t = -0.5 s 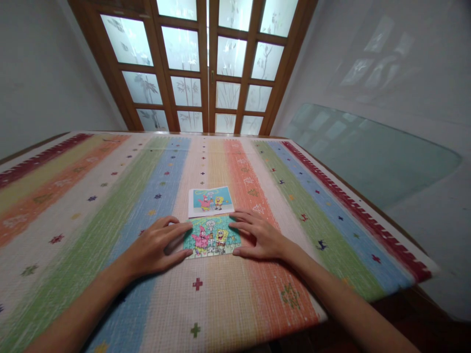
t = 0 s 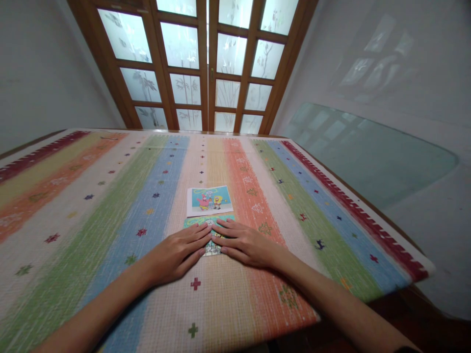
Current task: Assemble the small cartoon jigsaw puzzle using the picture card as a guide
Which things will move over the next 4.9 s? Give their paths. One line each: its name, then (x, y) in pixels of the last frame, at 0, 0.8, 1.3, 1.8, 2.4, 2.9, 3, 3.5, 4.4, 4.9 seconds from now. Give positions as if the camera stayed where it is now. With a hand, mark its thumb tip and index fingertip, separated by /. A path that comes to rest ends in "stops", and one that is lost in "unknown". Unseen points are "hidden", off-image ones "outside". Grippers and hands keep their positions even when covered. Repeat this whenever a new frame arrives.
small cartoon jigsaw puzzle: (210, 235) (210, 235) (210, 235) (210, 235) (210, 235) (210, 236) (210, 236) (211, 236) (215, 237) (226, 237)
left hand: (200, 252)/(217, 239) (188, 248)/(201, 231) (183, 250)/(190, 218) (181, 249)/(187, 222) (182, 245)/(187, 226) (183, 244)/(189, 229) (183, 244)/(188, 229) (185, 244)/(190, 231) (183, 234)/(175, 244) (183, 235)/(174, 245)
right hand: (223, 251)/(209, 241) (237, 246)/(227, 226) (240, 247)/(233, 213) (239, 247)/(232, 215) (238, 246)/(230, 221) (237, 244)/(231, 217) (237, 244)/(231, 217) (237, 241)/(231, 225) (203, 277)/(199, 239) (227, 272)/(217, 240)

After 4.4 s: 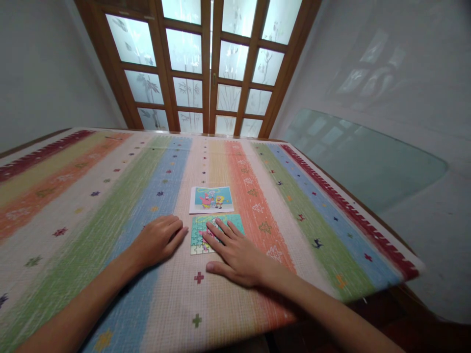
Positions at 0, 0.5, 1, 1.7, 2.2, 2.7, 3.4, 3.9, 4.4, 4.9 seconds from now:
small cartoon jigsaw puzzle: (218, 233) (229, 234) (252, 229) (265, 215) (263, 201) (262, 199) stops
left hand: (187, 230)/(179, 240) (187, 231)/(177, 241) (187, 232)/(178, 240) (187, 232)/(176, 241) (195, 236)/(203, 223) (196, 234)/(203, 218) (195, 235)/(203, 219) (194, 236)/(202, 224) (194, 236)/(201, 218) (193, 237)/(202, 218)
right hand: (206, 271)/(202, 236) (229, 267)/(220, 237) (244, 252)/(237, 230) (257, 235)/(249, 216) (257, 217)/(249, 202) unknown

